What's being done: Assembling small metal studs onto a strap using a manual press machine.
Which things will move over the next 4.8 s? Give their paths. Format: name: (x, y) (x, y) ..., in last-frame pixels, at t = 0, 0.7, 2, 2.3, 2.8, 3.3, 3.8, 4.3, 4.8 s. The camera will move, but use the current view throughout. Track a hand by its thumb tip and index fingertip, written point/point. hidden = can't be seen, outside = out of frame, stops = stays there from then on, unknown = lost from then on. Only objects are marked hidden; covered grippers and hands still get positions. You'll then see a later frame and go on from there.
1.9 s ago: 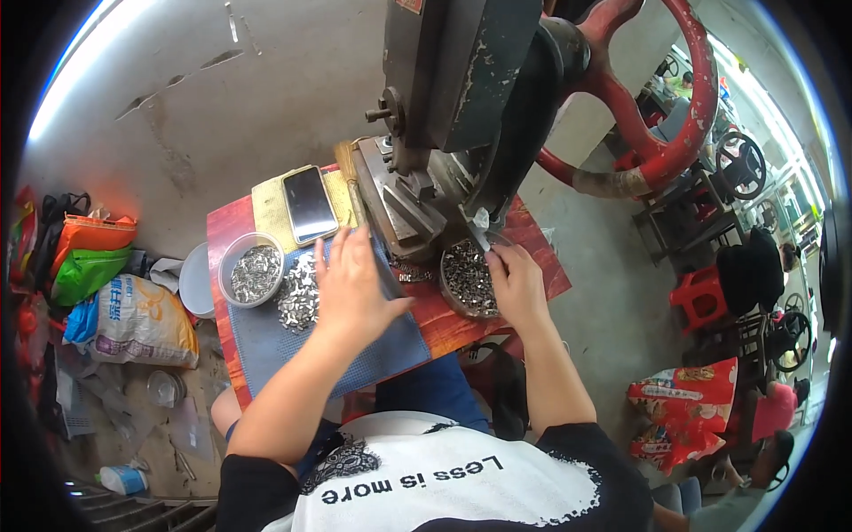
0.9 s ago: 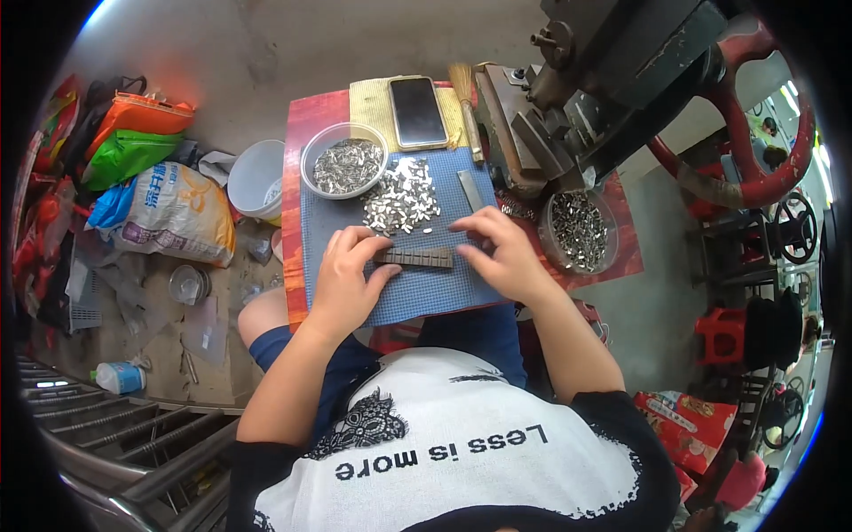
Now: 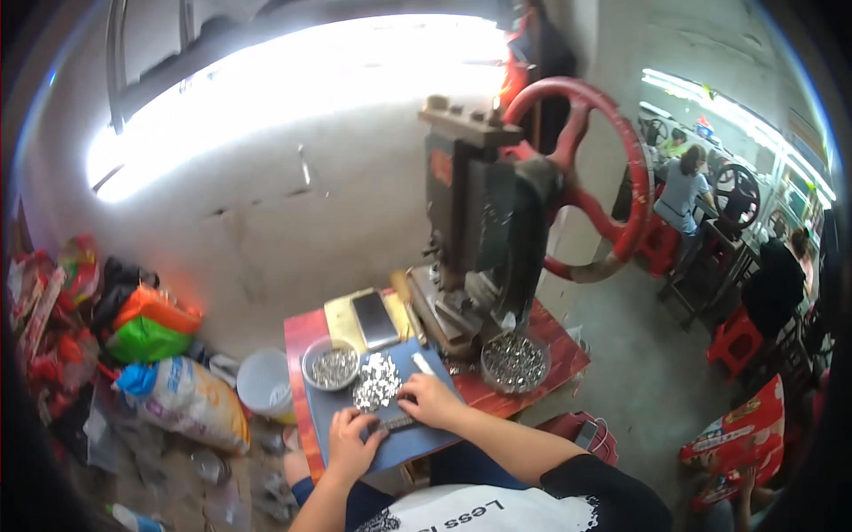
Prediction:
left hand: (385, 434)/(375, 422) (276, 415)/(267, 407) (299, 331)/(303, 332) (250, 318)/(258, 318) (280, 401)/(291, 403) (294, 461)/(307, 465) (296, 464)/(311, 464) stops
right hand: (400, 402)/(402, 397) (398, 395)/(401, 389) (402, 393)/(404, 386) (407, 391)/(410, 384) (410, 388)/(411, 382) (421, 395)/(421, 390) (426, 410)/(424, 403) (415, 380)/(417, 376) (425, 385)/(427, 379)

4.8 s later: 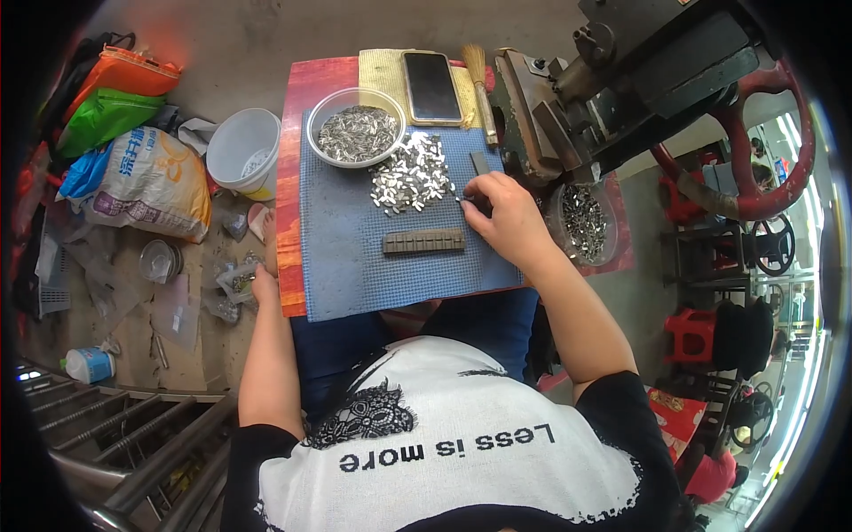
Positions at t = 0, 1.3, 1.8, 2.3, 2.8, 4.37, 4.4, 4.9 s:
right hand: (467, 205)/(472, 197) (453, 195)/(459, 190) (447, 246)/(445, 237) (431, 207)/(436, 198) (434, 206)/(431, 196) (436, 243)/(437, 235) (436, 245)/(437, 236) (436, 223)/(436, 211)

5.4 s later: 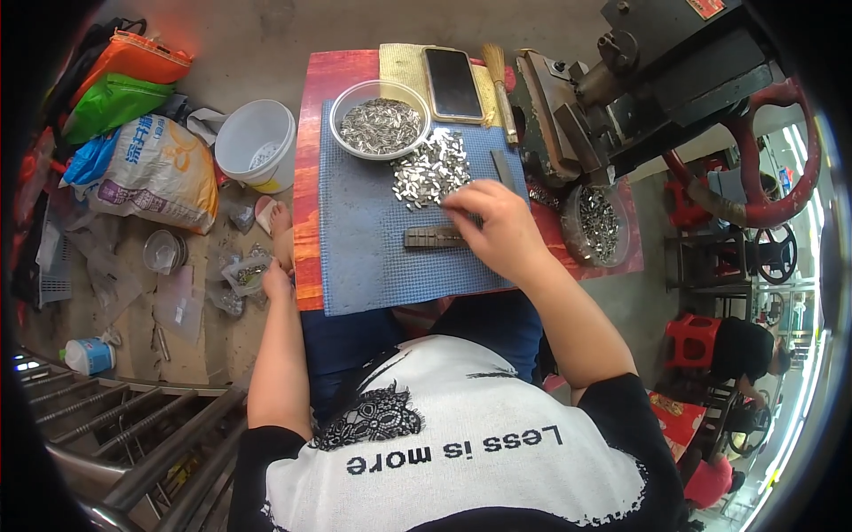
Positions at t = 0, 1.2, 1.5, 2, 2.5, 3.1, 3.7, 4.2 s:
left hand: (276, 255)/(286, 254) (273, 258)/(287, 261) (279, 258)/(288, 265) (275, 259)/(289, 263) (276, 260)/(288, 263) (276, 260)/(286, 262) (262, 268)/(269, 271) (384, 249)/(376, 215)
right hand: (450, 218)/(450, 208) (449, 235)/(448, 227) (438, 211)/(438, 201) (438, 211)/(442, 202) (435, 239)/(438, 229) (424, 207)/(429, 194) (421, 230)/(418, 217) (474, 213)/(472, 203)

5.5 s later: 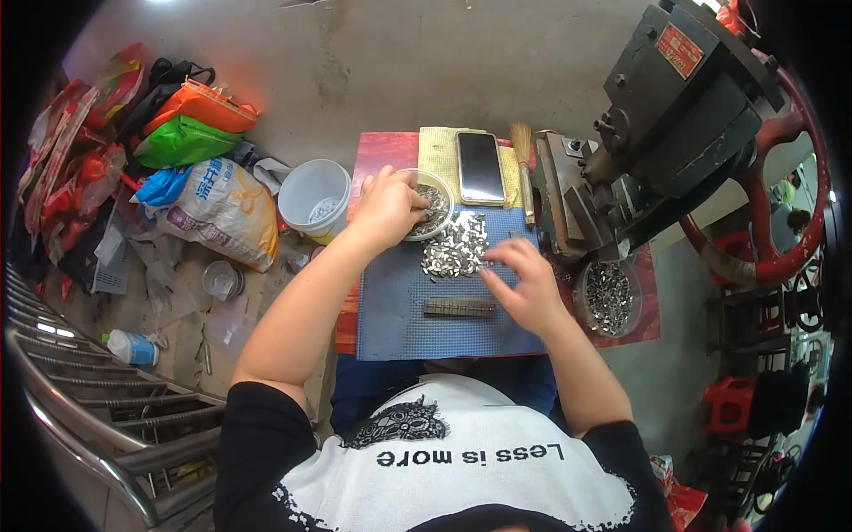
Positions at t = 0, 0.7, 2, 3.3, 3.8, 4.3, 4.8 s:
dark slotted metal die bar: (459, 309) (459, 309) (459, 309) (459, 309) (459, 309) (443, 305) (441, 303)
left hand: (420, 220)/(424, 203) (419, 212)/(424, 200) (424, 213)/(428, 201) (416, 198)/(410, 190) (408, 238)/(400, 219) (437, 311)/(423, 295) (437, 311)/(422, 301)
right hand: (485, 273)/(487, 258) (421, 200)/(433, 204) (420, 198)/(427, 199) (415, 186)/(417, 191) (431, 245)/(438, 246) (432, 299)/(440, 288) (446, 299)/(450, 289)

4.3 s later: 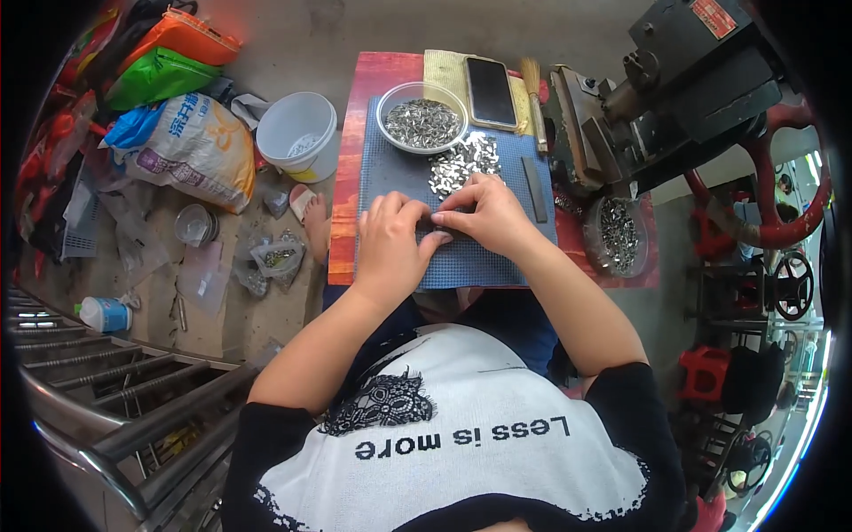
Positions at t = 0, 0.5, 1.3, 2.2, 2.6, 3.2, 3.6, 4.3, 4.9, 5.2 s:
dark slotted metal die bar: (450, 229) (448, 227) hidden (458, 228) (464, 229) (480, 231) stops
thin flat steel strip: (535, 189) (535, 189) (535, 189) (535, 189) (535, 189) (535, 189) (535, 189) (537, 162) (511, 207) (482, 227)
right hand: (436, 223)/(445, 212) (452, 224)/(455, 214) (466, 224)/(471, 217) (460, 224)/(466, 214) (481, 228)/(486, 218) (501, 230)/(504, 223) (511, 232)/(512, 223) (506, 157)/(510, 147) (515, 223)/(521, 208) (494, 241)/(494, 223)

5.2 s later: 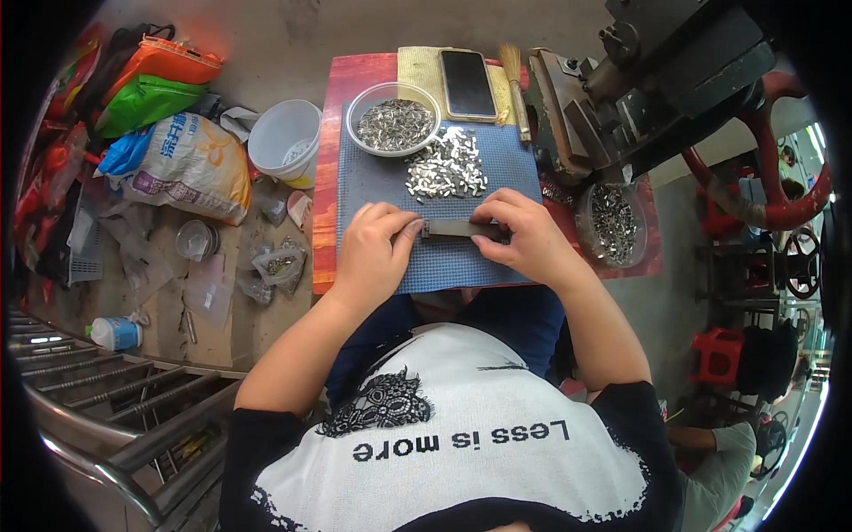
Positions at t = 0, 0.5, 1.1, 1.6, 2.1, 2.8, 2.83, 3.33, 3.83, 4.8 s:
dark slotted metal die bar: (458, 234) (458, 235) (592, 132) (590, 134) (589, 135) (590, 129) (590, 129) (580, 115) (593, 142) (630, 207)
thin flat steel strip: (461, 229) (456, 239) (593, 129) (588, 132) (587, 132) (589, 127) (589, 127) (579, 114) (590, 140) hidden
red press handwheel: (754, 141) (754, 141) (754, 141) (754, 141) (754, 141) (766, 121) (767, 124) (768, 126) (766, 121) (774, 127)
left hand: (417, 226)/(415, 218) (426, 246)/(416, 227) (592, 177)/(561, 80) (602, 176)/(567, 81) (594, 171)/(564, 79) (595, 168)/(557, 70) (595, 166)/(555, 68) (594, 151)/(553, 54) (598, 188)/(558, 81) (615, 229)/(648, 131)
right hand: (479, 240)/(478, 221) (477, 249)/(477, 229) (601, 143)/(611, 139) (611, 126)/(604, 126) (602, 125)/(594, 130) (760, 191)/(784, 212) (768, 192)/(789, 210) (780, 191)/(788, 199) (766, 194)/(776, 205) (631, 189)/(623, 179)

